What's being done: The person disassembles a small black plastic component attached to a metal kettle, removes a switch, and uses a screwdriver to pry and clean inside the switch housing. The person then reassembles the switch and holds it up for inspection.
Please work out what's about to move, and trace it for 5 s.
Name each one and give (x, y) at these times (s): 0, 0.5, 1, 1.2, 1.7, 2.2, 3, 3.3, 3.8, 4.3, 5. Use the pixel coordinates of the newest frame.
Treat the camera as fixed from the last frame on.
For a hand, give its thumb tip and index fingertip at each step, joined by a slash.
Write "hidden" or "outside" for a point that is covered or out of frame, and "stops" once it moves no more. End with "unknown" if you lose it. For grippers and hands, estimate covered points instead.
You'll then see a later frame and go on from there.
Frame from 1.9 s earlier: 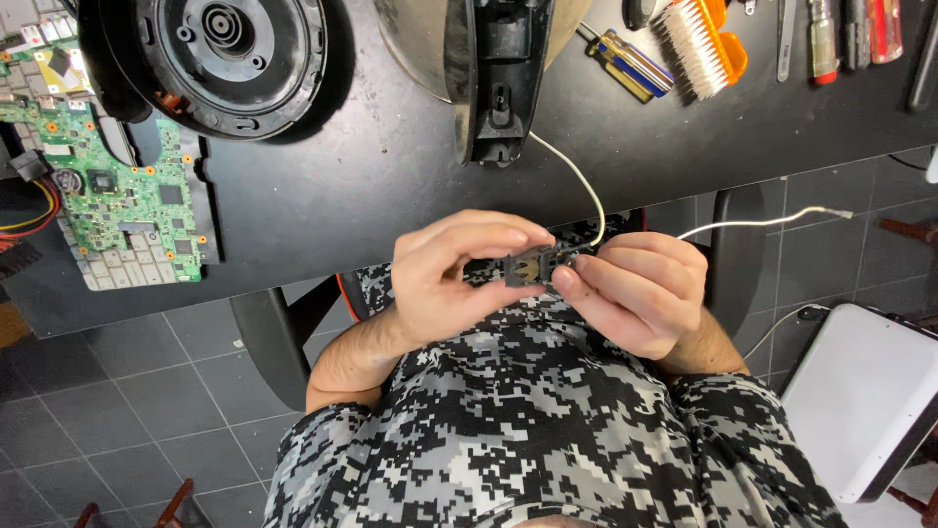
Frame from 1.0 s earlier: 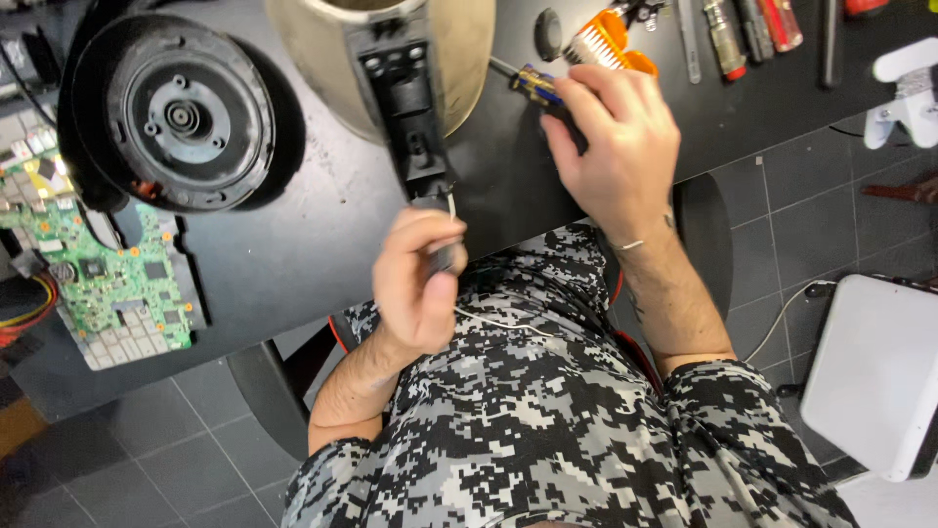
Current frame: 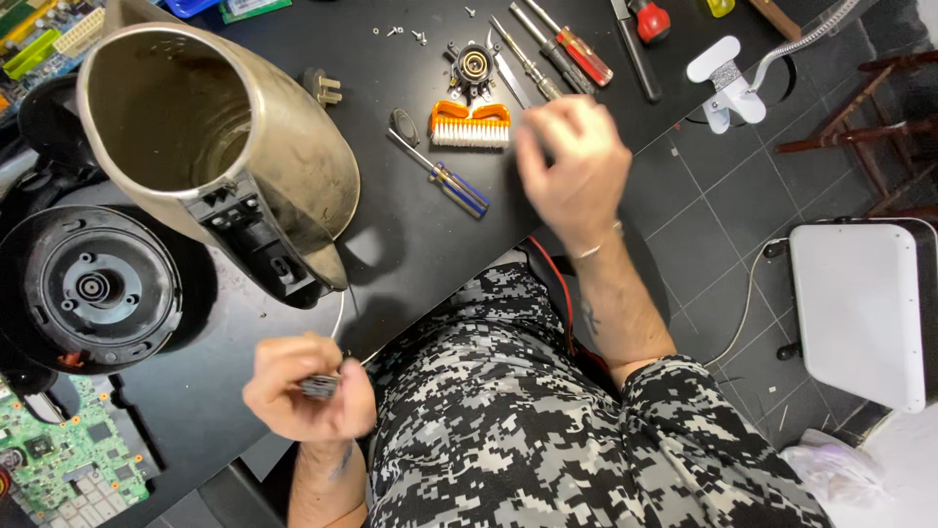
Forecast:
small black plastic switch with white wires: (318, 386) (326, 352) (293, 352) (312, 351) (325, 339) stops
clear tester screwdriver with red cap: (528, 65) (528, 65) (553, 103) (574, 232) (420, 388) (412, 397) (404, 396) (405, 397) (405, 394) (420, 377) (444, 379)
left hand: (329, 345)/(310, 360) (324, 368)/(347, 322) (278, 372)/(282, 324) (297, 374)/(306, 316) (305, 356)/(330, 308) (316, 360)/(337, 312) stops
right hand: (519, 125)/(519, 125) (524, 102)/(528, 83) (551, 114)/(536, 106) (585, 209)/(595, 235) (440, 414)/(415, 337) (392, 370)/(381, 359) (384, 368)/(377, 357) (391, 378)/(382, 362) (390, 366)/(381, 357) (401, 350)/(389, 357) (402, 360)/(389, 353)

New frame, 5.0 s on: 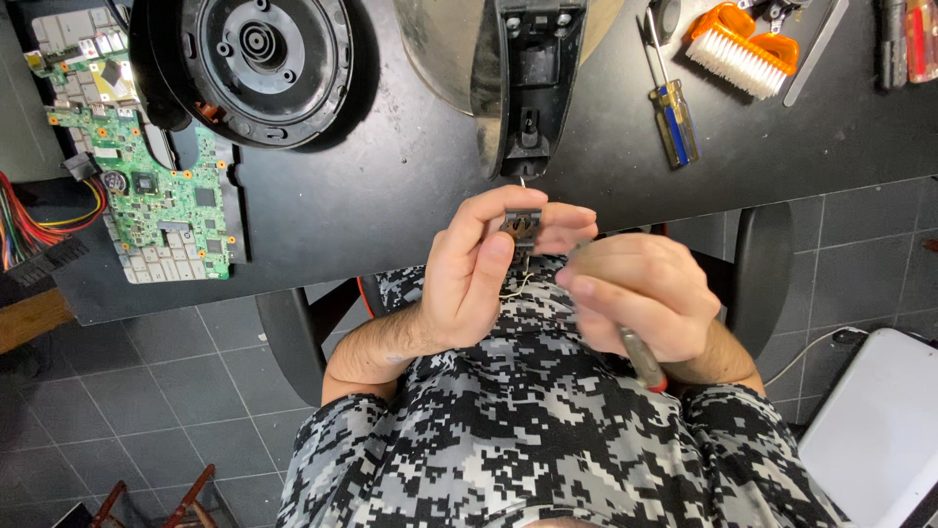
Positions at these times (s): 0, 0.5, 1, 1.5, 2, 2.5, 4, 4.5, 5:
small black plastic switch with white wires: (522, 227) (533, 230) (535, 230) (535, 237) (537, 243) (542, 254) (552, 237) (549, 228) (555, 227)
clear tester screwdriver with red cap: (627, 334) (621, 265) (620, 265) (623, 264) (629, 271) (637, 273) (646, 237) (650, 230) (651, 228)
left hand: (497, 237)/(536, 197) (509, 243)/(533, 207) (510, 242)/(527, 205) (518, 249)/(537, 215) (522, 259)/(543, 220) (540, 276)/(539, 233) (535, 250)/(550, 211) (543, 246)/(549, 203) (549, 245)/(551, 206)
right hand: (565, 284)/(556, 271) (532, 257)/(581, 259) (538, 248)/(576, 250) (543, 249)/(578, 249) (548, 256)/(586, 257) (554, 269)/(598, 266) (553, 245)/(601, 222) (570, 235)/(603, 211) (571, 223)/(593, 205)

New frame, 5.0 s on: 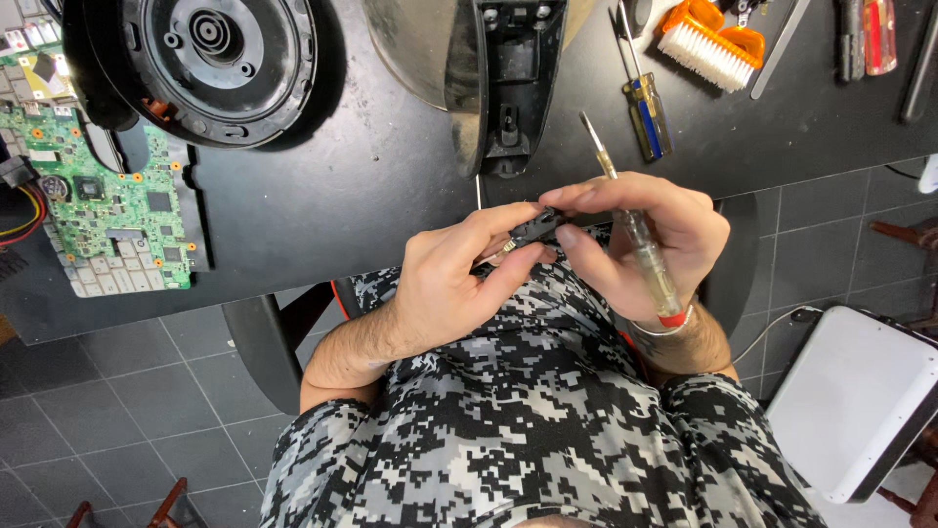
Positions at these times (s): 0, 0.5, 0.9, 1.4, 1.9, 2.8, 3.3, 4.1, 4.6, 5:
small black plastic switch with white wires: (538, 227) (540, 226) (541, 226) (533, 219) (523, 225) (406, 206) (394, 193) (518, 247) (524, 260) (532, 289)
clear tester screwdriver with red cap: (635, 227) (651, 227) (651, 220) (663, 257) (670, 286) (663, 271) (643, 274) (614, 252) (615, 257) (616, 275)
left hand: (532, 245)/(533, 206) (537, 241)/(541, 197) (538, 251)/(526, 211) (532, 242)/(524, 199) (514, 233)/(533, 204) (417, 221)/(388, 183) (362, 210)/(418, 148) (530, 277)/(505, 206) (537, 283)/(524, 211) (538, 283)/(525, 274)
right hand: (555, 224)/(577, 204) (552, 225)/(597, 218) (562, 213)/(600, 208) (584, 249)/(617, 222) (604, 279)/(621, 254) (645, 268)/(616, 243) (594, 270)/(585, 259) (543, 265)/(572, 242) (532, 263)/(574, 242) (534, 298)/(573, 277)

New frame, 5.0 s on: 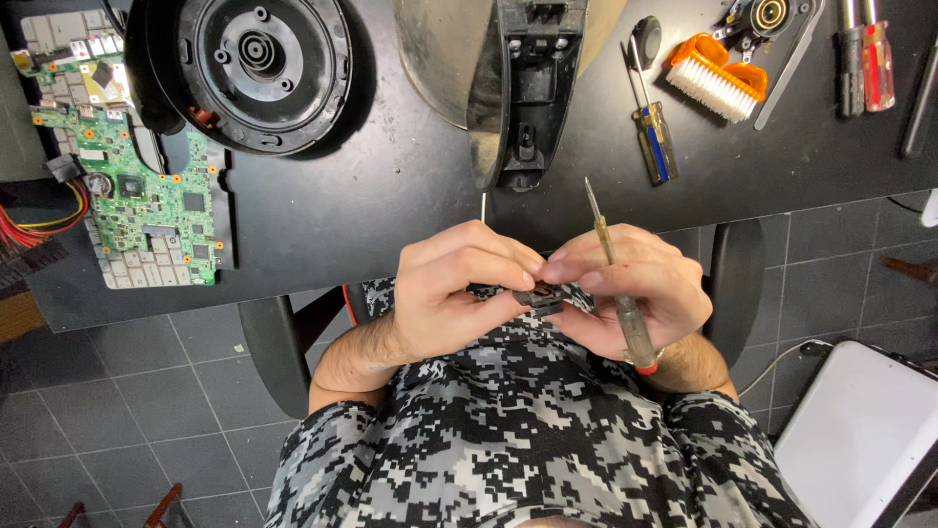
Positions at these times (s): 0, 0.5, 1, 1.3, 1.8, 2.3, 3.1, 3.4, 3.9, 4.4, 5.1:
small black plastic switch with white wires: (541, 296) (565, 275) (579, 242) (577, 227) (530, 213) (512, 218) (529, 225) (535, 234) (537, 244) (536, 250) (535, 259)
clear tester screwdriver with red cap: (620, 286) (634, 253) (642, 215) (648, 205) (628, 247) (597, 252) (617, 232) (626, 241) (632, 244) (633, 258) (632, 272)
left hand: (546, 291)/(535, 281) (542, 283)/(550, 273) (555, 260)/(570, 223) (555, 251)/(569, 206) (526, 236)/(526, 191) (478, 240)/(498, 183) (508, 252)/(515, 178) (514, 263)/(525, 189) (512, 263)/(530, 199) (508, 263)/(534, 210) (504, 272)/(535, 230)
right hand: (542, 305)/(580, 286) (569, 286)/(597, 258) (592, 244)/(622, 205) (591, 223)/(626, 192) (579, 236)/(595, 225) (521, 245)/(563, 239) (548, 243)/(593, 209) (551, 256)/(596, 222) (554, 266)/(607, 234) (552, 276)/(606, 250) (548, 285)/(606, 269)

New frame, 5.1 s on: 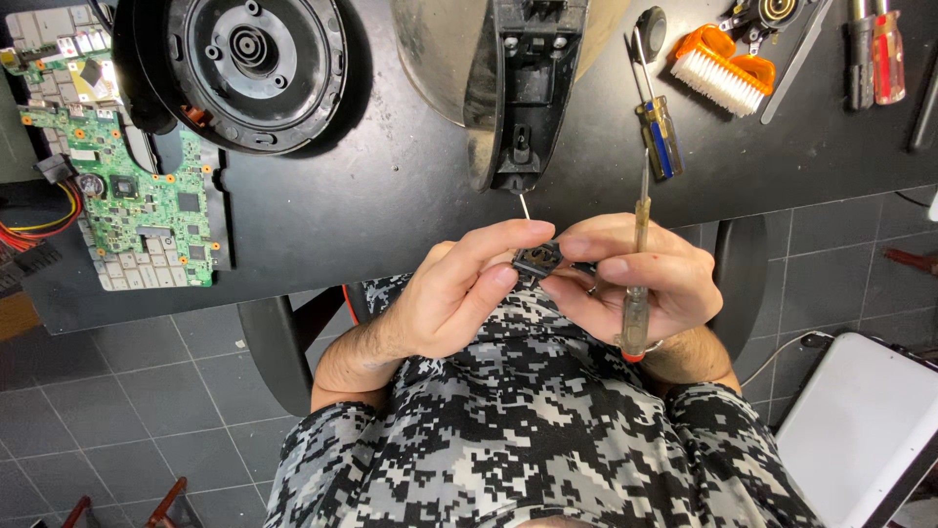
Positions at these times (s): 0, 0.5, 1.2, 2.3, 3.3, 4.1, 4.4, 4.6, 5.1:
small black plastic switch with white wires: (538, 258) (547, 252) (555, 249) (536, 237) (531, 245) (532, 281) (526, 295) (525, 291) (528, 302)
clear tester screwdriver with red cap: (638, 271) (645, 246) (652, 237) (692, 275) (643, 342) (636, 382) stops
left hand: (506, 272)/(537, 228) (523, 270)/(533, 195) (521, 271)/(534, 241) (507, 266)/(533, 206) (500, 252)/(535, 210) (503, 284)/(541, 277) (509, 333)/(532, 315) (507, 308)/(541, 309) (505, 307)/(537, 295)
right hand: (551, 284)/(611, 270) (549, 271)/(611, 236) (548, 274)/(629, 250) (734, 354)/(650, 258) (606, 320)/(607, 308) (596, 376)/(591, 346) (600, 378)/(601, 366) (598, 376)/(596, 362) (614, 377)/(614, 360)

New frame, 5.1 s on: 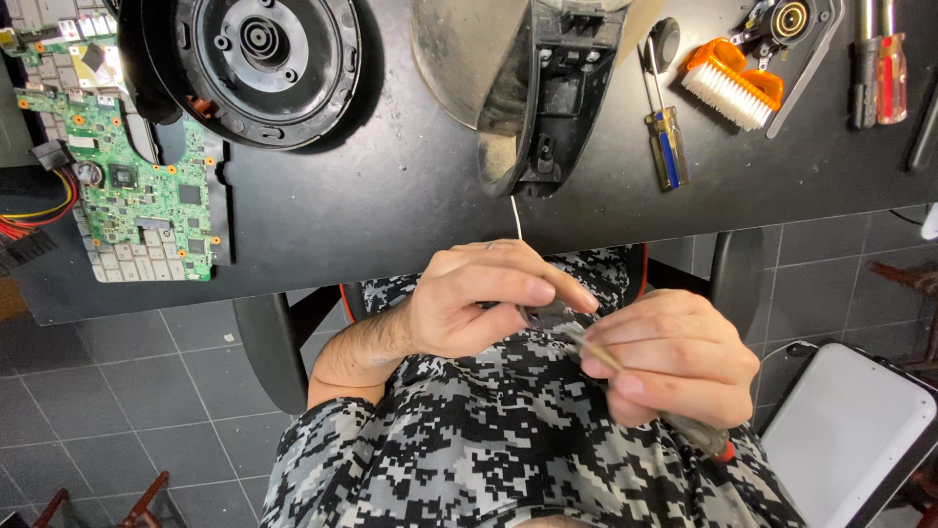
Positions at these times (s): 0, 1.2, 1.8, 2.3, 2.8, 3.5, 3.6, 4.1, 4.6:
clear tester screwdriver with red cap: (652, 399) (646, 320) (645, 319) stops
left hand: (520, 316)/(553, 305) (539, 300)/(552, 271) (544, 296)/(559, 267) (546, 295)/(561, 267) (544, 299)/(560, 270) (540, 300)/(555, 271) (541, 302)/(556, 273) (543, 295)/(562, 265) (536, 295)/(543, 263)
right hand: (626, 389)/(626, 372) (571, 319)/(595, 319) (571, 314)/(592, 318) (571, 309)/(594, 322) (571, 311)/(591, 320) (568, 313)/(598, 320) (569, 311)/(600, 318) stops

